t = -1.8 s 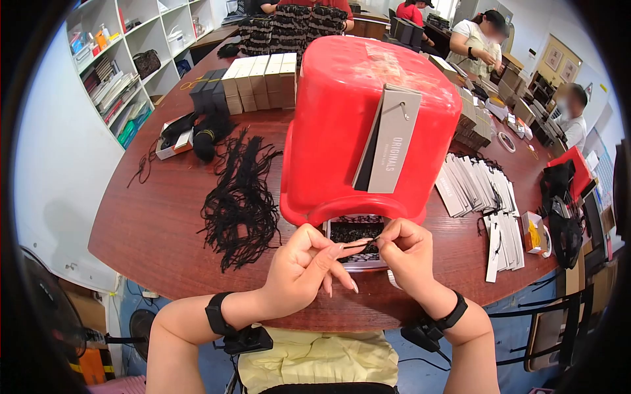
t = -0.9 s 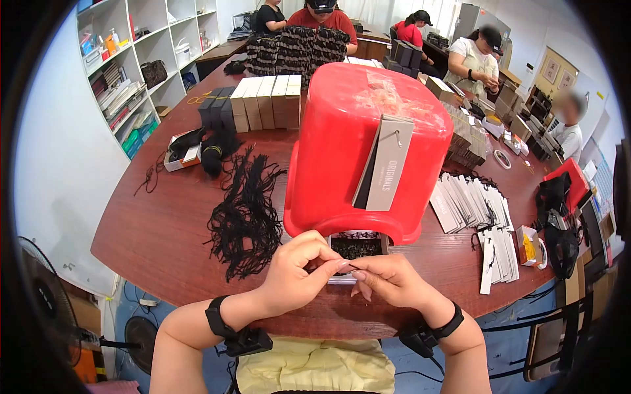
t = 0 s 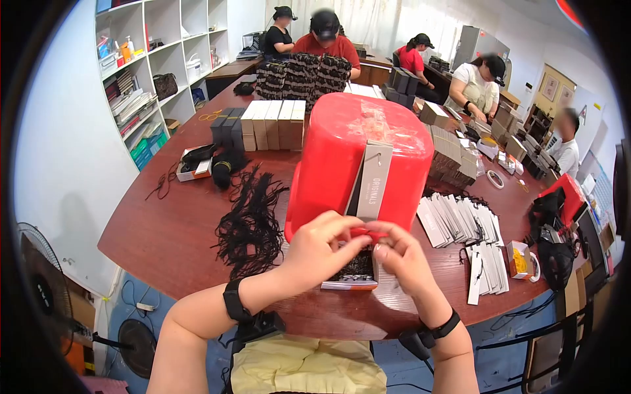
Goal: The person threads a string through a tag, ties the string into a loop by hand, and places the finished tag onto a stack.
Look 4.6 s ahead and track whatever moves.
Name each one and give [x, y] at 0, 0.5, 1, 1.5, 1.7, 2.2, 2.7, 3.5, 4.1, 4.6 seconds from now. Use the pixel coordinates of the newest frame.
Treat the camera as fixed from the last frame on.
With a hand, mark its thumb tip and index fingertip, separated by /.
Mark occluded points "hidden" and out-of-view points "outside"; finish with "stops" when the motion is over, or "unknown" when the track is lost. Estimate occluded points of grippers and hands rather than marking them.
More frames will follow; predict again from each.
grey ORIGINALS tag: [374, 181] [373, 183] [374, 191] [369, 189] [368, 188] [368, 189] [374, 204] [380, 225] [383, 231] [367, 292]
black string loop: [373, 239] [378, 227] [382, 230] [405, 218] [393, 189] [388, 176] [395, 196] [412, 201] [445, 198] [449, 234]
left hand: [363, 242]/[360, 226] [344, 226]/[344, 214] [360, 212]/[354, 208] [367, 180]/[362, 180] [366, 181]/[362, 177] [366, 190]/[368, 167] [365, 209]/[378, 185] [373, 225]/[391, 200] [374, 232]/[386, 216] [383, 283]/[392, 270]
right hand: [371, 250]/[368, 227] [372, 220]/[379, 221] [375, 231]/[384, 237] [411, 213]/[402, 208] [401, 180]/[390, 171] [395, 186]/[384, 176] [387, 165]/[379, 173] [413, 220]/[402, 182] [500, 172]/[514, 179] [495, 194]/[505, 204]

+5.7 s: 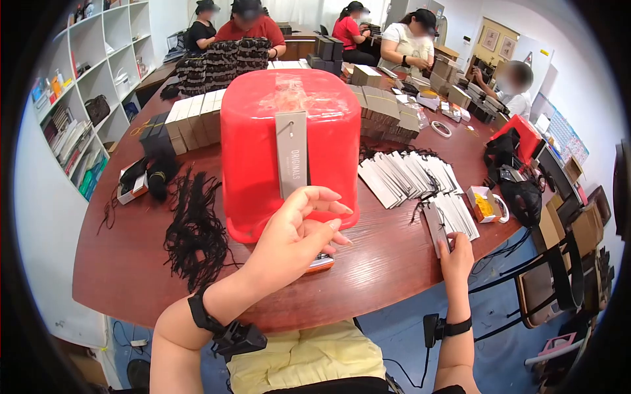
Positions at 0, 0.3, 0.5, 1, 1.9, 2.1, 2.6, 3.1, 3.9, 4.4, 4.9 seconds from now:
black string loop: [441, 219] [442, 209] [435, 204] hidden hidden hidden hidden hidden hidden hidden hidden
black string loop: hidden hidden hidden [248, 265] hidden hidden [284, 227] [293, 227] [296, 237] [296, 238] [290, 235]
left hand: [337, 222]/[336, 200] [314, 210]/[319, 192] [280, 231]/[280, 231] [247, 268]/[244, 259] [108, 161]/[118, 157] [142, 164]/[148, 154] [277, 228]/[284, 222] [282, 232]/[288, 227] [291, 242]/[293, 241] [292, 240]/[295, 242] [284, 237]/[289, 234]
right hand: [441, 243]/[451, 241] [447, 231]/[458, 221] [442, 231]/[454, 214] [402, 233]/[405, 214] [333, 248]/[331, 236] [311, 250]/[311, 236] [302, 238]/[302, 233] [310, 228]/[303, 223] [308, 232]/[313, 228] [306, 236]/[313, 233] [298, 255]/[301, 216]

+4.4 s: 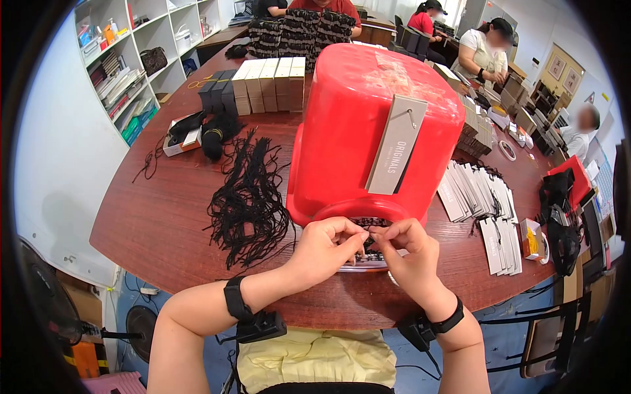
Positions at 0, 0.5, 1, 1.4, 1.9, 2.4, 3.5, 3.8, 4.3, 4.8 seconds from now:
black string loop: [369, 236] [369, 233] [332, 202] [363, 213] [384, 254] [378, 227] [382, 250] [382, 248] [365, 240] [379, 266]
left hand: [366, 238]/[366, 240] [362, 234]/[368, 232] [322, 183]/[335, 186] [354, 213]/[369, 219] [371, 266]/[383, 262] [366, 234]/[379, 230] [372, 249]/[383, 248] [376, 254]/[381, 258] [360, 247]/[369, 226] [376, 267]/[381, 249]
right hand: [380, 237]/[389, 235] [373, 257]/[388, 216] [381, 244]/[383, 235] [354, 282]/[358, 275] [385, 246]/[376, 247] [376, 251]/[377, 244] [388, 244]/[383, 236] [388, 246]/[383, 245] [396, 232]/[394, 227] [384, 254]/[376, 255]

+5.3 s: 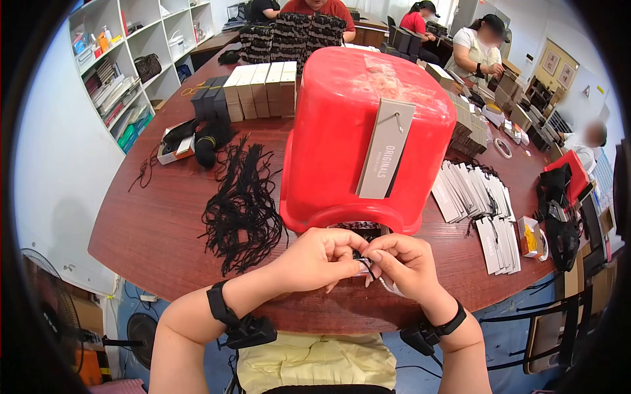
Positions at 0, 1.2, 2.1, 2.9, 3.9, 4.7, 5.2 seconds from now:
black string loop: [369, 266] [364, 253] [358, 264] [371, 246] [368, 246] [365, 255] [365, 254]
left hand: [365, 265]/[371, 255] [362, 257]/[366, 252] [358, 247]/[370, 247] [356, 245]/[365, 241] [364, 258]/[373, 244] [359, 262]/[367, 249] [359, 263]/[367, 250]
right hand: [374, 253]/[366, 253] [377, 251]/[380, 241] [377, 257]/[376, 249] [376, 248]/[364, 246] [386, 245]/[389, 244] [377, 258]/[377, 256] [377, 258]/[379, 258]

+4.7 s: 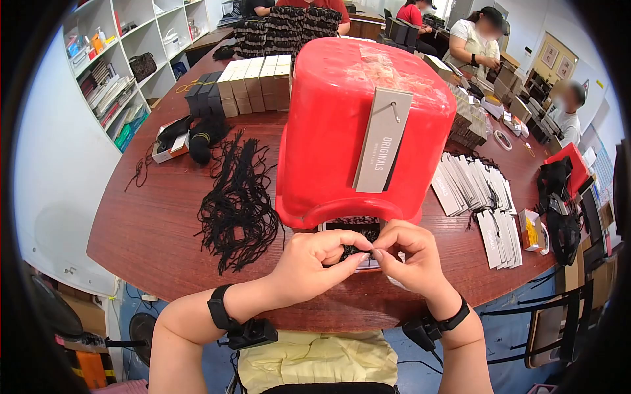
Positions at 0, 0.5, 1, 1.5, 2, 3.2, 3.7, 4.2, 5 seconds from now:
black string loop: [363, 251] [363, 250] [356, 256] [367, 258] [370, 263] [371, 244] stops
left hand: [357, 259]/[365, 245] [357, 260]/[365, 246] [354, 261]/[359, 253] [358, 264]/[359, 256] [361, 275]/[362, 269] [364, 256]/[372, 239] [359, 249]/[362, 245] [357, 252]/[359, 241] [355, 252]/[358, 245]

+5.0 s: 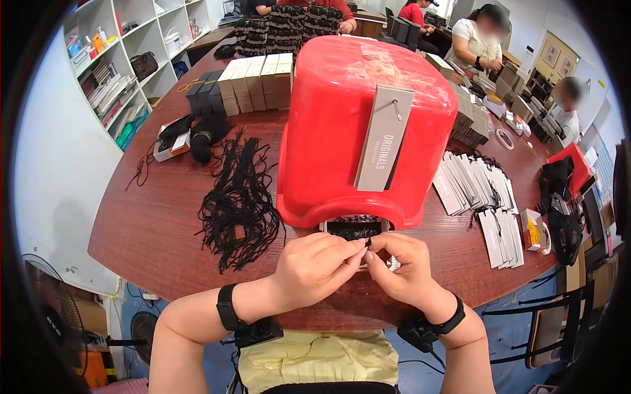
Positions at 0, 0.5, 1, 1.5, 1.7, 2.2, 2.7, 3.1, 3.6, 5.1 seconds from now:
black string loop: [368, 243] [366, 246] [370, 246] [368, 240] [368, 239] [371, 243] [375, 243] [387, 214] hidden [424, 183]
left hand: [356, 252]/[359, 244] [348, 250]/[358, 239] [357, 250]/[364, 240] [354, 240]/[365, 239] [359, 242]/[367, 242] [359, 245]/[367, 244] [358, 249]/[370, 236] [341, 224]/[349, 216] [365, 246]/[373, 236] [382, 167]/[378, 167]
right hand: [370, 254]/[368, 252] [370, 255]/[371, 251] [373, 271]/[367, 273] [372, 252]/[366, 245] [378, 251]/[372, 232] [381, 241]/[378, 236] [386, 239]/[385, 234] [425, 214]/[423, 213] [366, 253]/[356, 236] [431, 184]/[425, 185]

